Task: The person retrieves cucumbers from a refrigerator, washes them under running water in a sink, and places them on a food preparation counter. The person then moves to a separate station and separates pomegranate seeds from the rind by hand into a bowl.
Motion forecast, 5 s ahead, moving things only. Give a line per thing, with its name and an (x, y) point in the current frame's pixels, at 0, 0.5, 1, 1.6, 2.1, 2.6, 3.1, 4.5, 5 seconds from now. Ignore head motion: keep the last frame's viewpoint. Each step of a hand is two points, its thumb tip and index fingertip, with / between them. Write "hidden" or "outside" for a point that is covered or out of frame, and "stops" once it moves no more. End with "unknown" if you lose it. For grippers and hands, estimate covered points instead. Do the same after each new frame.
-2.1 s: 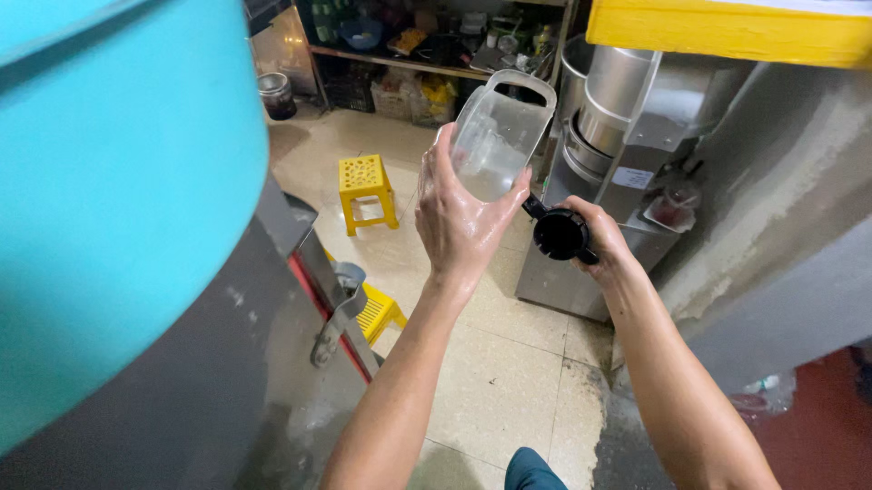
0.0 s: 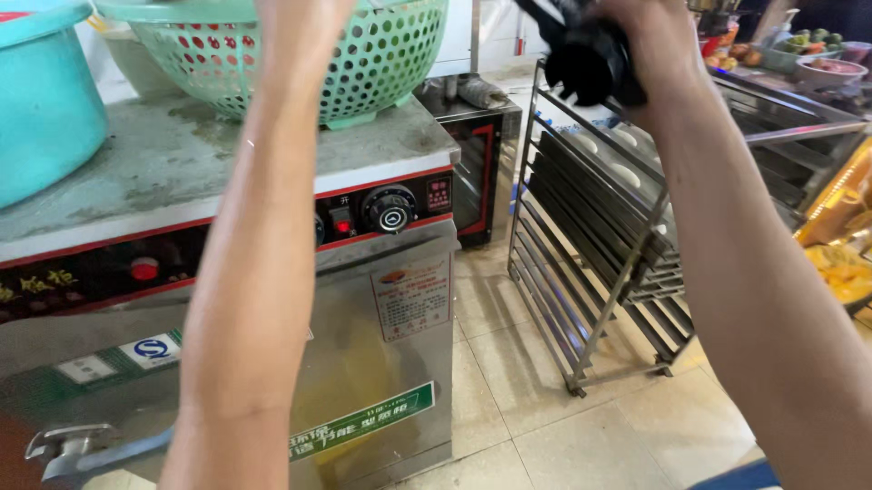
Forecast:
black plastic juicer part: (589, 57) outside hidden hidden hidden hidden hidden hidden hidden
right hand: (583, 36)/(575, 47) outside (551, 33)/(559, 7) (821, 361)/(816, 355) outside outside outside outside outside

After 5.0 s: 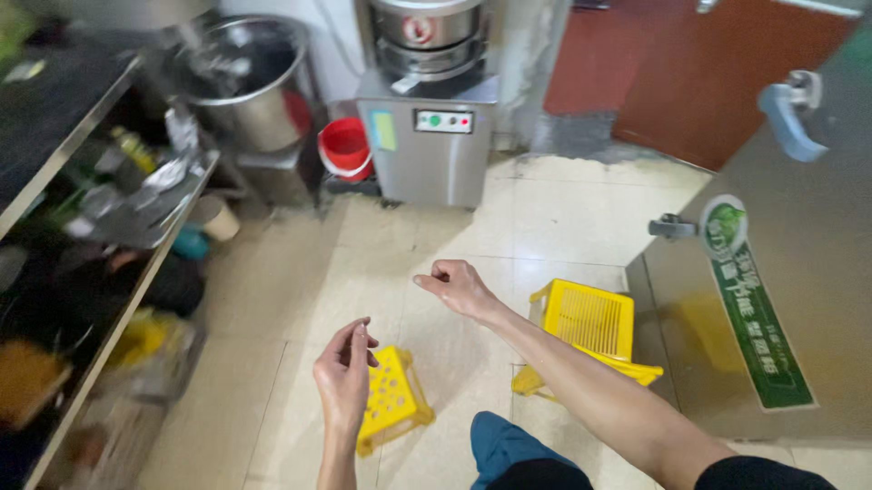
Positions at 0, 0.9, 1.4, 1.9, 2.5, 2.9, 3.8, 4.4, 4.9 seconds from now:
left hand: (363, 332)/(369, 323) (598, 11)/(596, 4) outside outside outside outside outside outside outside
right hand: (418, 281)/(441, 291) (623, 22)/(623, 23) outside outside outside outside outside outside outside

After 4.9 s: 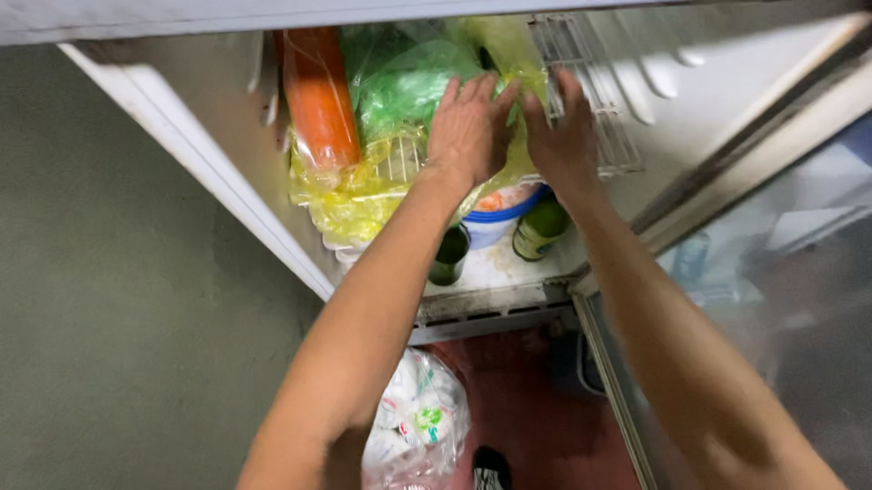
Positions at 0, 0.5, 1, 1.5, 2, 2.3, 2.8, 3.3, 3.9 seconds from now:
yellow plastic bag: (395, 177) (452, 184) (481, 183) (486, 161) (495, 173) (467, 168) (472, 161) (454, 150) (454, 150)
green plastic bag: (406, 84) (374, 65) (395, 91) (368, 94) (353, 88) (339, 99) (333, 91) stops
bunch of cucumbers: hidden (441, 112) (441, 112) (441, 112) (441, 112) (441, 112) (426, 96) (402, 131) (378, 166)
left hand: (499, 135)/(513, 83) (341, 75)/(318, 76) (457, 157)/(470, 136) (424, 128)/(402, 57) (387, 129)/(386, 76) (393, 118)/(383, 65) (451, 118)/(460, 129) (439, 127)/(426, 128) (400, 149)/(409, 137)
right hand: (527, 95)/(564, 59) (589, 82)/(585, 83) (566, 114)/(573, 88) (563, 72)/(593, 57) (477, 146)/(468, 141) (535, 59)/(544, 45) (504, 94)/(555, 45) (473, 117)/(494, 81) (461, 120)/(484, 80)

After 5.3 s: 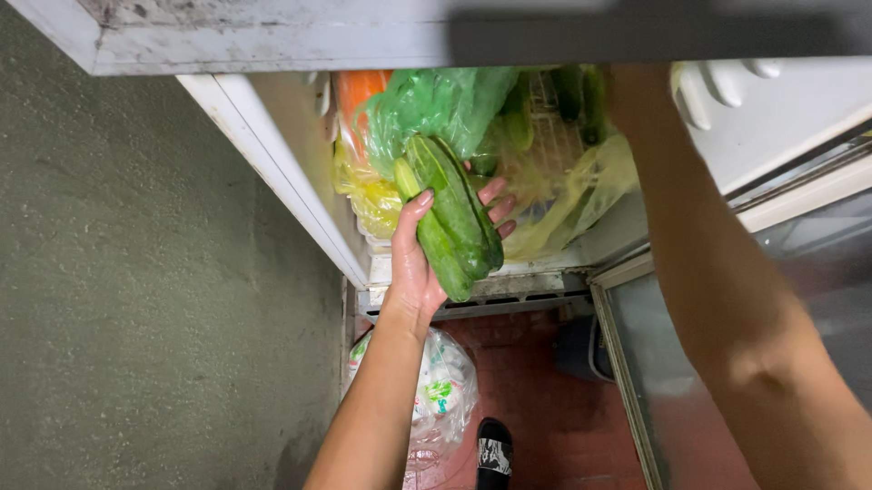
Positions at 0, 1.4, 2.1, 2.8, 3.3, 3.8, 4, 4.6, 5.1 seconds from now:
bunch of cucumbers: (448, 215) (442, 226) (438, 253) outside hidden hidden hidden hidden hidden
bunch of cucumbers: (579, 98) (541, 105) (568, 108) outside hidden hidden hidden hidden hidden
left hand: (427, 192)/(468, 164) (420, 207)/(463, 176) (410, 226)/(461, 200) outside/(551, 440) outside unknown
right hand: (577, 75)/(611, 48) (511, 81)/(541, 69) (549, 143)/(593, 93) outside unknown

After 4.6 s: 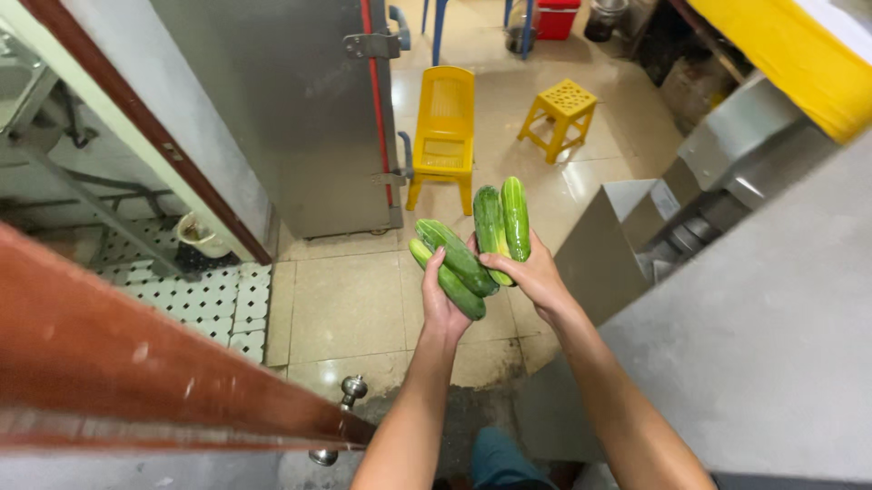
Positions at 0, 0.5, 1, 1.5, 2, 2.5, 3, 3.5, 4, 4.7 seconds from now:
bunch of cucumbers: (454, 267) (352, 191) (205, 185) (29, 162) outside outside outside (0, 131) outside outside
bunch of cucumbers: (501, 229) (359, 106) (164, 96) outside outside outside outside stops
left hand: (437, 249)/(464, 231) (335, 177)/(352, 172) (185, 174)/(198, 170) (5, 148)/(24, 150) outside outside/(9, 117) outside outside/(2, 130) outside outside
right hand: (484, 259)/(494, 230) (370, 168)/(362, 144) (206, 151)/(182, 128) (22, 123)/(18, 113) outside outside/(3, 96) outside outside outside (39, 146)/(45, 149)

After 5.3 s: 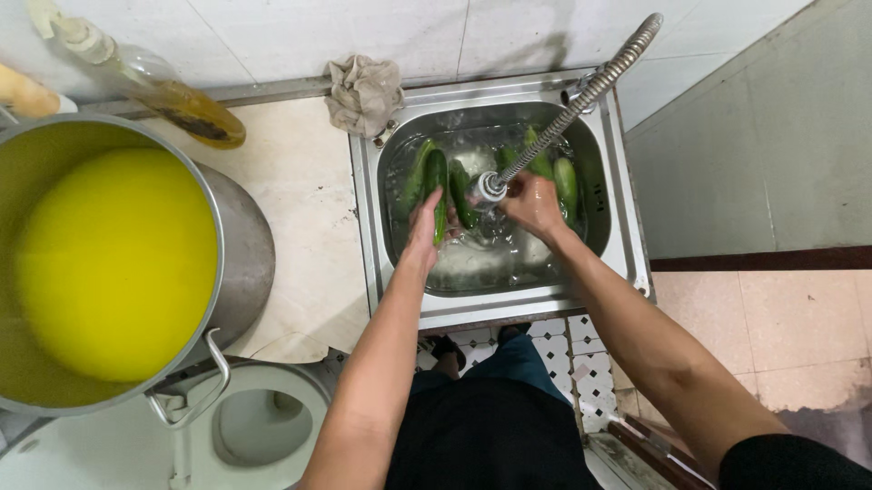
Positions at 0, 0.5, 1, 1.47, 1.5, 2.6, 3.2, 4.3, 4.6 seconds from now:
bunch of cucumbers: (436, 193) (453, 199) (447, 194) (436, 187) (437, 185) (443, 191) (460, 203) (452, 217) (446, 181)
round metal drain stopper: hidden (479, 265) (451, 270) (458, 244) (467, 239) (417, 73) stops
left hand: (440, 187)/(454, 201) (449, 191)/(473, 196) (447, 187)/(458, 190) (442, 190)/(442, 190) (442, 190)/(441, 190) (444, 188)/(448, 195) (453, 190)/(468, 206) (437, 202)/(461, 230) (439, 184)/(462, 185)
right hand: (493, 201)/(501, 187) (469, 232)/(479, 227) (441, 284)/(449, 253) (454, 253)/(462, 248) (466, 240)/(471, 240) (458, 89)/(455, 67) (545, 152)/(557, 125) (459, 155)/(454, 165) (451, 213)/(457, 202)

